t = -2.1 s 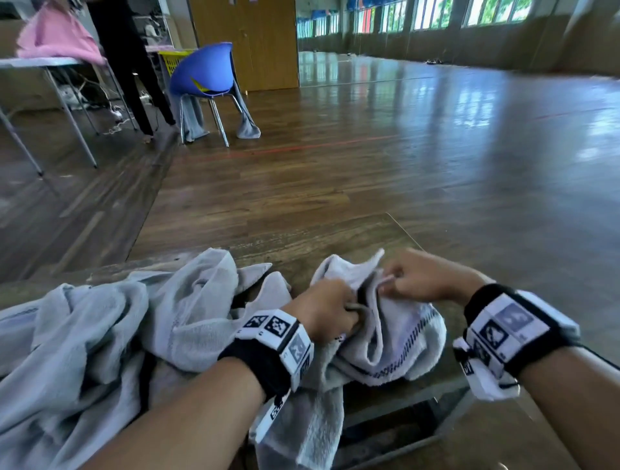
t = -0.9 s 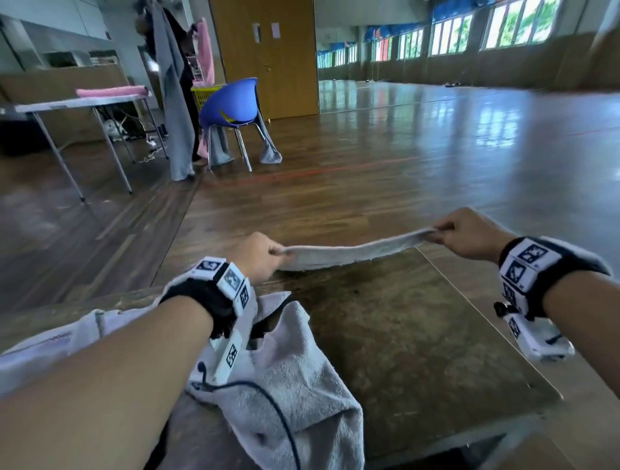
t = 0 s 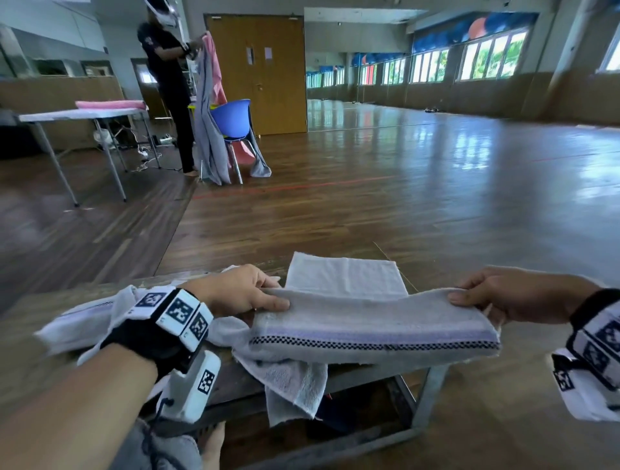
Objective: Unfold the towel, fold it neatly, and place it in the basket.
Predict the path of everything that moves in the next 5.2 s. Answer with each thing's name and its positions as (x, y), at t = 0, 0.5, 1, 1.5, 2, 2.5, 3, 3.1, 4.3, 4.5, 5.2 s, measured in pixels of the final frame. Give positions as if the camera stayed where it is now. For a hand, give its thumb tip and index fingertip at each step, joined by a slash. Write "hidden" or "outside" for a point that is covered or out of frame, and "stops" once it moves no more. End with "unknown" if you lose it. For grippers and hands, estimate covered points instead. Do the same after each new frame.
grey towel with checkered stripe: (368, 315) (354, 320) (354, 326) (350, 317) (364, 326) (366, 322) (372, 319) (373, 320) (375, 324) (374, 323) (367, 316)
left hand: (292, 305)/(286, 314) (304, 263)/(299, 266) (311, 272)/(309, 270) (310, 275)/(312, 259) (370, 291)/(366, 276) (368, 279)/(367, 279) (377, 262)/(375, 265) (378, 260)/(376, 263) (378, 272)/(371, 280) (380, 275)/(373, 282) (313, 270)/(311, 269)
right hand: (447, 301)/(446, 319) (414, 267)/(418, 275) (393, 276)/(400, 277) (390, 273)/(388, 270) (374, 285)/(375, 282) (386, 261)/(387, 258) (385, 272)/(391, 246) (385, 272)/(386, 250) (377, 268)/(374, 264) (372, 273)/(372, 269) (427, 253)/(428, 247)

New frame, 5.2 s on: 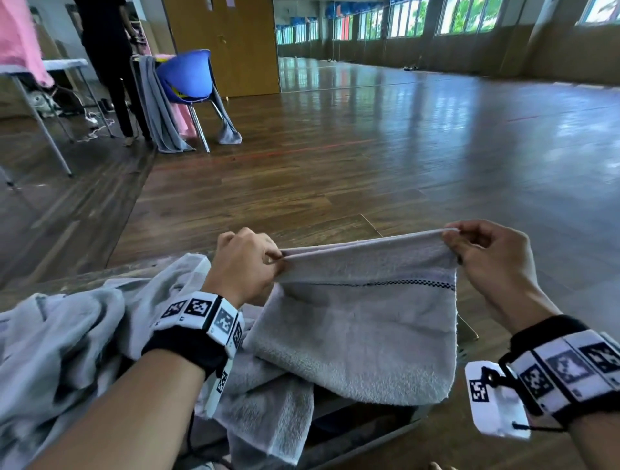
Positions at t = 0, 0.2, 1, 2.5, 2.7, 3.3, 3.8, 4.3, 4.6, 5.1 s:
grey towel with checkered stripe: (363, 320) (361, 319) (356, 341) (359, 304) (361, 315) (356, 305) (358, 242) (349, 280) stops
left hand: (288, 260)/(286, 259) (273, 254)/(277, 253) (288, 309)/(287, 312) (279, 300)/(273, 312) (288, 292)/(282, 301) (289, 275)/(283, 282) (284, 226)/(282, 212) (278, 295)/(269, 294) (284, 292)/(258, 299) (265, 289)/(256, 294)
right hand: (441, 231)/(444, 223) (441, 235)/(444, 234) (429, 321)/(436, 324) (445, 300)/(450, 307) (441, 289)/(445, 299) (416, 276)/(421, 280) (447, 223)/(441, 216) (447, 307)/(446, 311) (420, 288)/(435, 309) (429, 294)/(440, 301)

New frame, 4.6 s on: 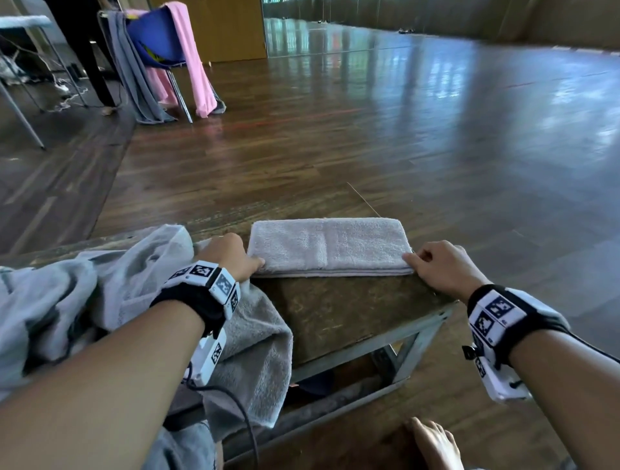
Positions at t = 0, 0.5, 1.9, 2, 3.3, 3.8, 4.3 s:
grey towel with checkered stripe: (329, 247) (328, 247) (342, 287) (342, 287) (336, 266) (342, 267) (351, 294)
left hand: (265, 260)/(237, 268) (245, 258)/(235, 263) (339, 295)/(321, 256) (331, 298)/(309, 254) (285, 279)/(268, 276) (298, 267)/(299, 267) (313, 293)/(307, 298)
right hand: (404, 253)/(418, 274) (412, 259)/(423, 265) (346, 290)/(356, 254) (349, 290)/(364, 254) (333, 282)/(340, 275) (305, 388)/(321, 288) (377, 302)/(377, 294)

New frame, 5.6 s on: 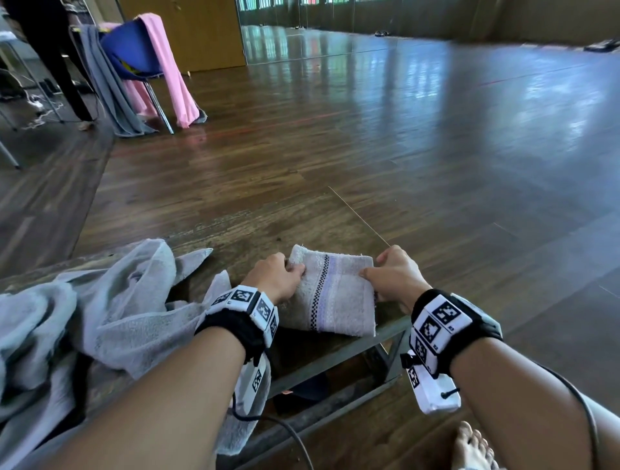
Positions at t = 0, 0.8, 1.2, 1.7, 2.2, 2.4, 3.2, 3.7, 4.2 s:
grey towel with checkered stripe: (329, 291) (306, 292) (302, 289) (312, 293) (306, 283) (306, 285) (299, 290) stops
left hand: (301, 264)/(287, 274) (335, 296)/(323, 271) (343, 300)/(341, 282) (339, 256)/(323, 290) (365, 286)/(361, 265) (357, 289)/(353, 270) (313, 290)/(296, 260) (299, 278)/(284, 254) (299, 282)/(279, 257)
right hand: (364, 271)/(375, 262) (349, 297)/(351, 308) (346, 300)/(349, 294) (345, 285)/(337, 275) (363, 300)/(357, 308) (362, 286)/(349, 280) (304, 275)/(304, 252) (309, 275)/(323, 252) (316, 274)/(332, 249)

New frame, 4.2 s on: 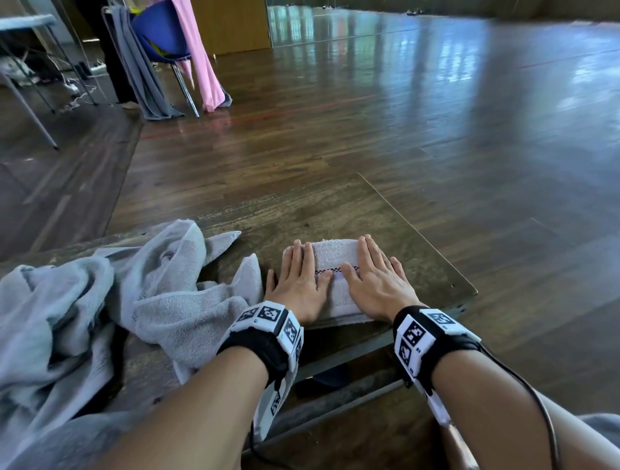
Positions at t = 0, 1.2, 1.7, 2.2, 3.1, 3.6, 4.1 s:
grey towel with checkered stripe: (332, 278) (329, 283) (303, 268) hidden outside outside outside
left hand: (329, 270)/(308, 244) (297, 256)/(279, 255) (295, 237)/(289, 245) outside outside outside outside
right hand: (346, 263)/(362, 238) (354, 269)/(371, 245) (342, 226)/(359, 227) (16, 137)/(30, 159) outside outside outside

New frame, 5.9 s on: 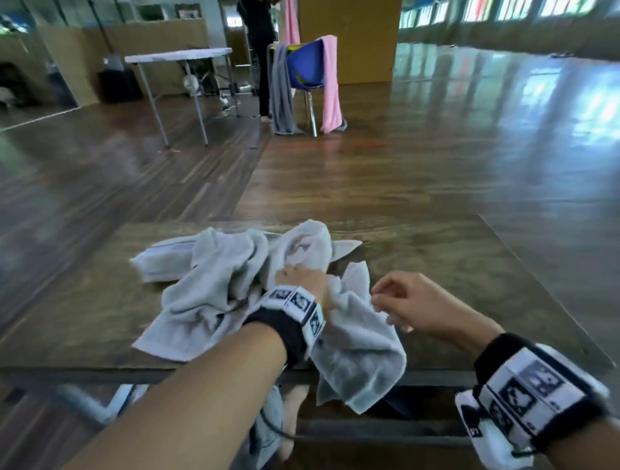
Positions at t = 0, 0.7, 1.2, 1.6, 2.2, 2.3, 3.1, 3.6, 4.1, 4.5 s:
grey towel with checkered stripe: (344, 315) (446, 264) (432, 274) (444, 285) (465, 280) (468, 279) (465, 283) (452, 283) (419, 297) (413, 297)
left hand: (320, 300)/(315, 293) (390, 241)/(383, 253) (414, 208)/(424, 223) (411, 293)/(400, 264) (471, 301)/(454, 270) (453, 268)/(443, 265) (413, 255)/(419, 253) (384, 230)/(381, 243) (392, 269)/(372, 276) (389, 296)/(378, 306)
right hand: (370, 298)/(375, 299) (510, 230)/(506, 207) (415, 291)/(426, 299) (414, 342)/(413, 326) (483, 247)/(477, 257) (488, 246)/(481, 254) (528, 252)/(516, 262) (539, 271)/(529, 272) (473, 280)/(464, 287) (443, 297)/(442, 305)

